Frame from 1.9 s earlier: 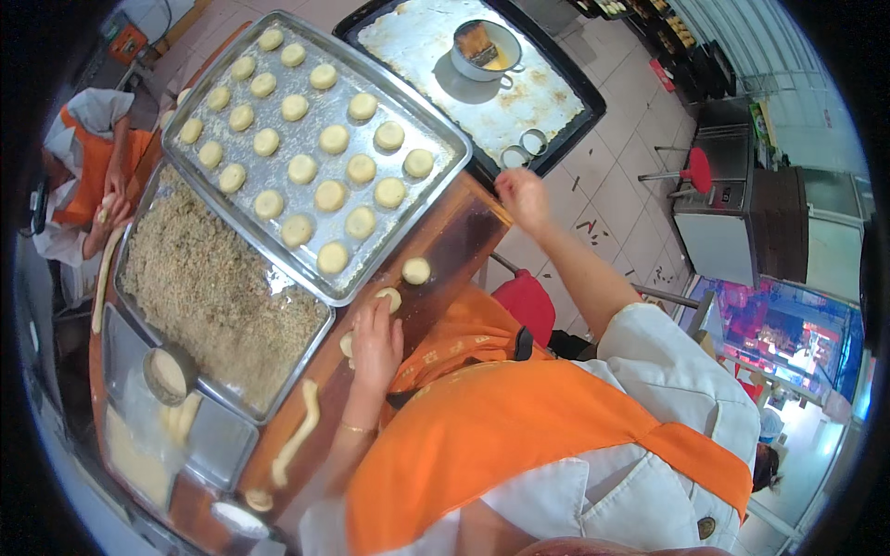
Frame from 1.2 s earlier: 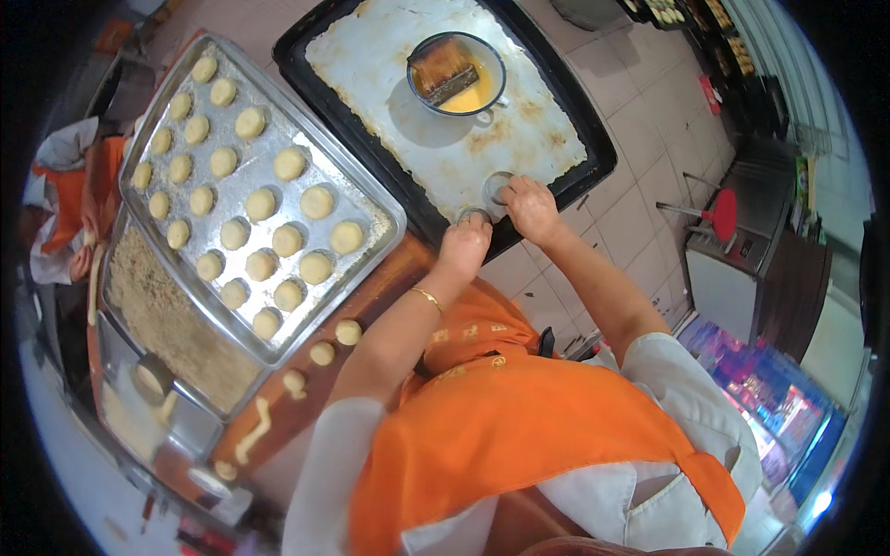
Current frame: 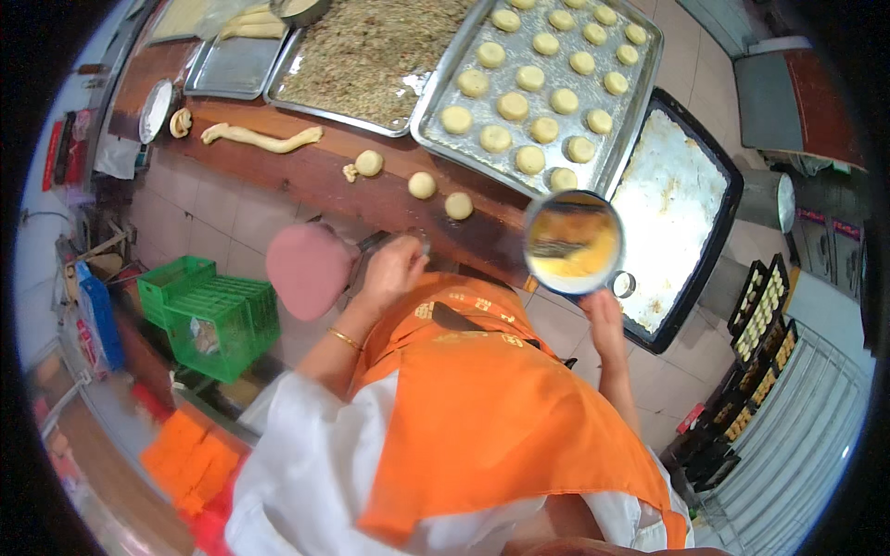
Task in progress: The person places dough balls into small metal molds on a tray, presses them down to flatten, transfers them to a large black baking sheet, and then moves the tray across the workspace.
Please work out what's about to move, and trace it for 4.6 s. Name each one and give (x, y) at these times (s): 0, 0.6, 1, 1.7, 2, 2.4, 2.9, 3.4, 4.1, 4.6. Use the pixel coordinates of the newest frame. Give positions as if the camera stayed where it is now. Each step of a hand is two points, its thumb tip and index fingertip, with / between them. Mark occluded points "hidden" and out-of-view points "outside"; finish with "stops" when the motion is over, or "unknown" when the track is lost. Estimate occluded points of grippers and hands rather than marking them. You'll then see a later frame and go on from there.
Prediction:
metal cup of egg wash with brush: (573, 243) (298, 188) (305, 166) stops
small metal ring mold: (419, 246) (260, 306) (291, 269) (455, 114) (456, 116) (457, 117) stops
small metal ring mold: (623, 284) (623, 284) (623, 284) (615, 284) (613, 277) (620, 271) (564, 180) stops
left hand: (424, 259)/(415, 257) (277, 308)/(271, 313) (307, 286)/(300, 289) (450, 134)/(448, 129) (445, 133)/(446, 128) (452, 135)/(471, 99) (456, 140)/(470, 110) (495, 112)/(504, 79) (475, 127)/(484, 85) (464, 140)/(463, 106)
right hand: (594, 293)/(586, 305) (337, 204)/(343, 219) (363, 203)/(368, 205) (601, 294)/(629, 277) (601, 293)/(627, 267) (606, 280)/(628, 260) (548, 194)/(569, 165) (542, 150)/(569, 120) (548, 166)/(577, 141) (552, 190)/(575, 176)

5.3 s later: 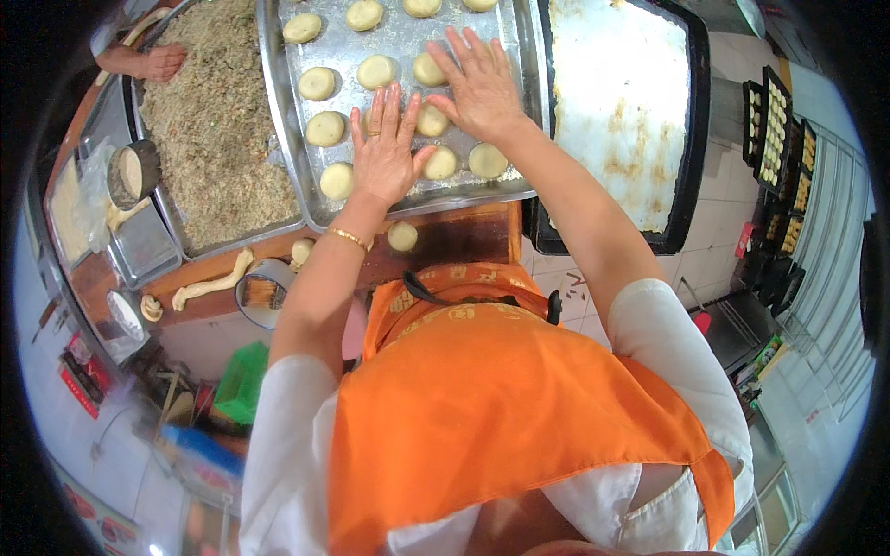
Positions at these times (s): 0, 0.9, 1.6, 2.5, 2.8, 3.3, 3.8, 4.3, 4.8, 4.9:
small metal ring mold: hidden (390, 161) (331, 124) (330, 125) (330, 126) (366, 119) (383, 122) hidden hidden hidden
small metal ring mold: hidden (487, 107) (433, 120) (434, 120) (435, 120) (451, 128) (441, 163) (438, 147) (434, 129) (433, 127)
left hand: (429, 143)/(412, 91) (402, 182)/(400, 146) (344, 137)/(338, 105) (378, 98)/(361, 57) (355, 142)/(343, 97) (373, 132)/(355, 93) (392, 134)/(389, 96) (414, 84)/(420, 41) (411, 91)/(410, 46) (409, 100)/(402, 53)
right hand: (430, 97)/(429, 46) (486, 129)/(470, 95) (431, 139)/(420, 104) (392, 105)/(388, 61) (424, 140)/(423, 97) (442, 147)/(460, 105) (428, 176)/(443, 144) (410, 130)/(413, 85) (409, 141)/(414, 95) (417, 153)/(423, 106)

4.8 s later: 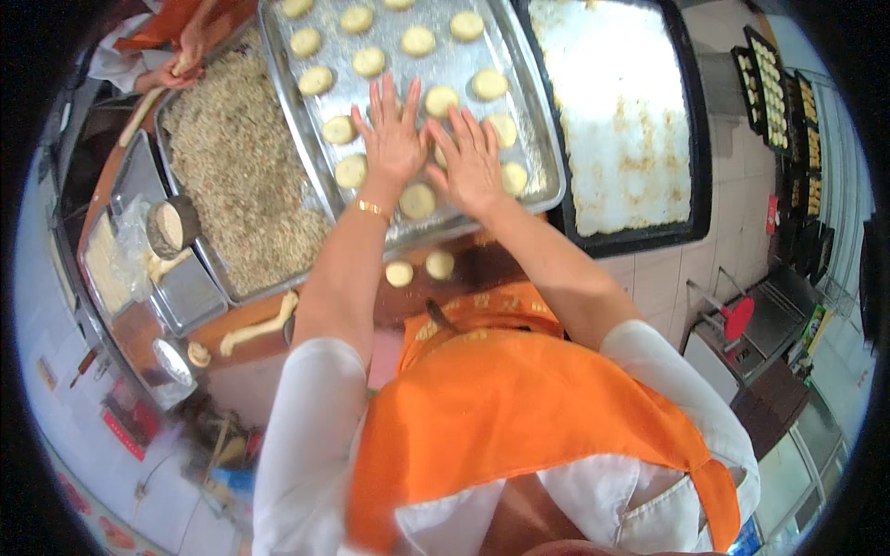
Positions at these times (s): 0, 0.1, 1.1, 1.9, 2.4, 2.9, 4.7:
small metal ring mold: hidden hidden (346, 123) (346, 125) (345, 127) (395, 108) (395, 113)
small metal ring mold: (454, 156) (453, 154) (445, 103) (447, 104) (448, 104) (497, 83) (493, 88)
left hand: (427, 124)/(418, 82) (427, 132)/(412, 89) (362, 134)/(347, 105) (380, 93)/(356, 58) (366, 141)/(349, 103) (411, 122)/(391, 86) (412, 134)/(399, 92)
right hand: (433, 171)/(430, 127) (442, 180)/(440, 136) (437, 121)/(434, 85) (401, 102)/(390, 57) (443, 125)/(430, 88) (485, 100)/(489, 61) (492, 99)/(483, 82)

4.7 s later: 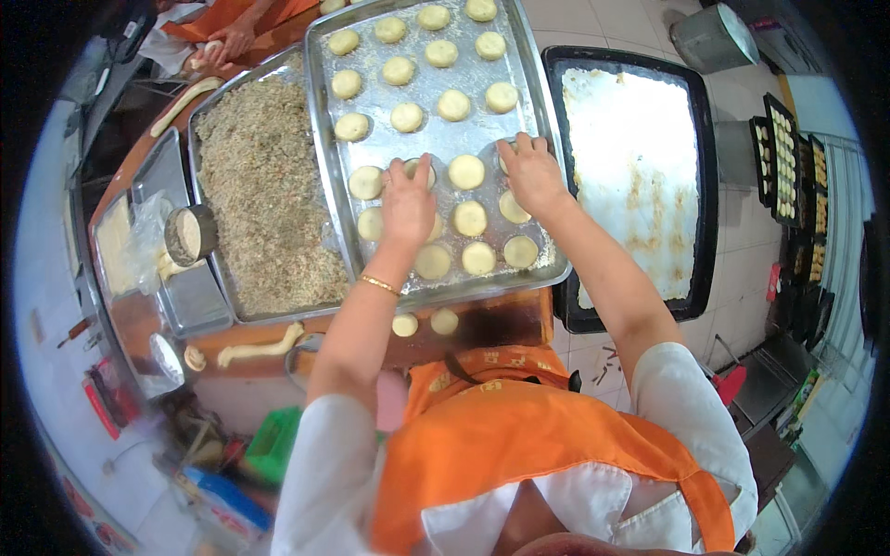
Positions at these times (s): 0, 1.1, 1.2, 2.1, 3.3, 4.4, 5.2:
small metal ring mold: (419, 174) (365, 130) (363, 130) hidden hidden (411, 117) (406, 77)
small metal ring mold: (513, 160) (506, 102) (504, 100) (501, 102) (450, 111) (454, 109) (491, 55)
left hand: (432, 196)/(425, 154) (376, 134)/(368, 104) (374, 124)/(363, 95) (383, 120)/(365, 85) (413, 80)/(389, 53) (424, 135)/(414, 100) (417, 79)/(405, 55)
right hand: (511, 171)/(505, 154) (499, 110)/(489, 77) (492, 103)/(484, 68) (481, 101)/(475, 63) (431, 82)/(435, 45) (451, 126)/(439, 92) (474, 62)/(477, 34)

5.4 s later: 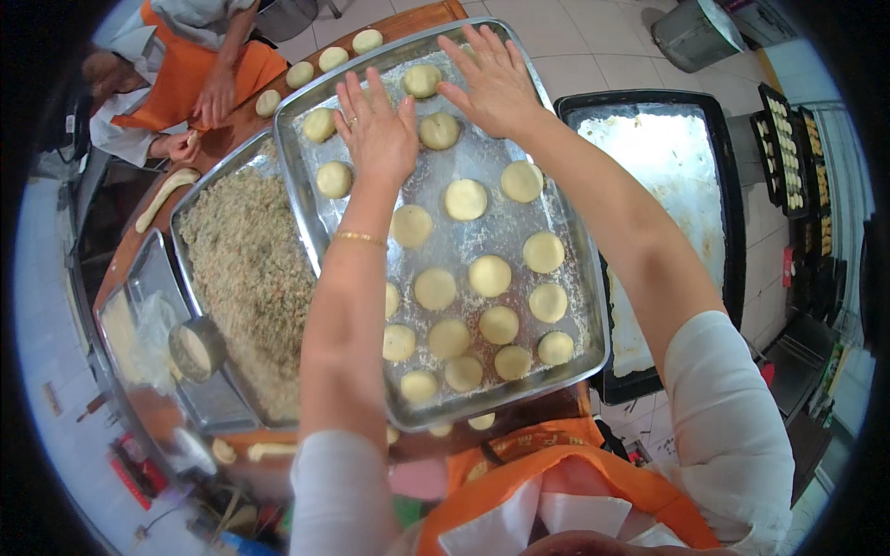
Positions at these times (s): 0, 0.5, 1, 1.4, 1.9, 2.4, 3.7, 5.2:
small metal ring mold: (399, 159) (398, 162) (397, 164) (378, 155) (343, 175) hidden (332, 158) hidden
small metal ring mold: (495, 118) (496, 120) (496, 121) (505, 117) (446, 136) hidden (455, 133) hidden
left hand: (407, 106)/(378, 74) (420, 119)/(393, 82) (416, 181)/(398, 141) (393, 167)/(362, 135) (357, 185)/(340, 155) (366, 125)/(338, 91) (355, 161)/(322, 138) (355, 105)/(320, 71)
right hand: (441, 91)/(443, 44) (436, 106)/(436, 58) (493, 144)/(485, 101) (493, 137)/(497, 91) (449, 154)/(431, 119) (383, 129)/(379, 80) (451, 155)/(448, 106) (367, 97)/(355, 49)

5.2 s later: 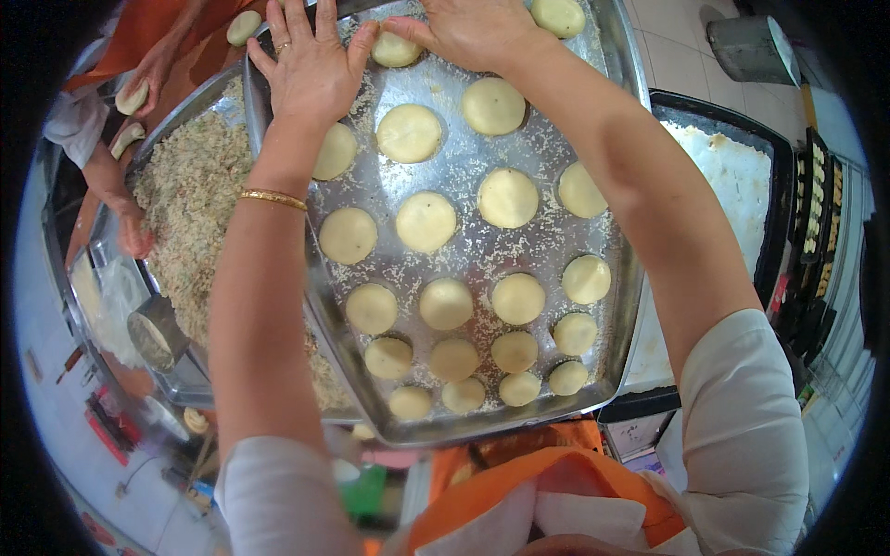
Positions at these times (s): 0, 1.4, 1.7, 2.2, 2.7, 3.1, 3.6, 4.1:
small metal ring mold: hidden (400, 39) hidden hidden hidden hidden hidden (391, 63)
small metal ring mold: hidden (551, 11) (546, 10) (553, 33) (551, 39) (549, 43) (547, 49) (553, 40)
left hand: (364, 31)/outside (419, 59)/(399, 12) (415, 61)/(401, 12) outside (440, 16)/outside outside outside (419, 79)/(397, 28)
right hand: (386, 22)/outside (541, 30)/outside (537, 30)/outside outside outside outside outside (536, 62)/(539, 8)

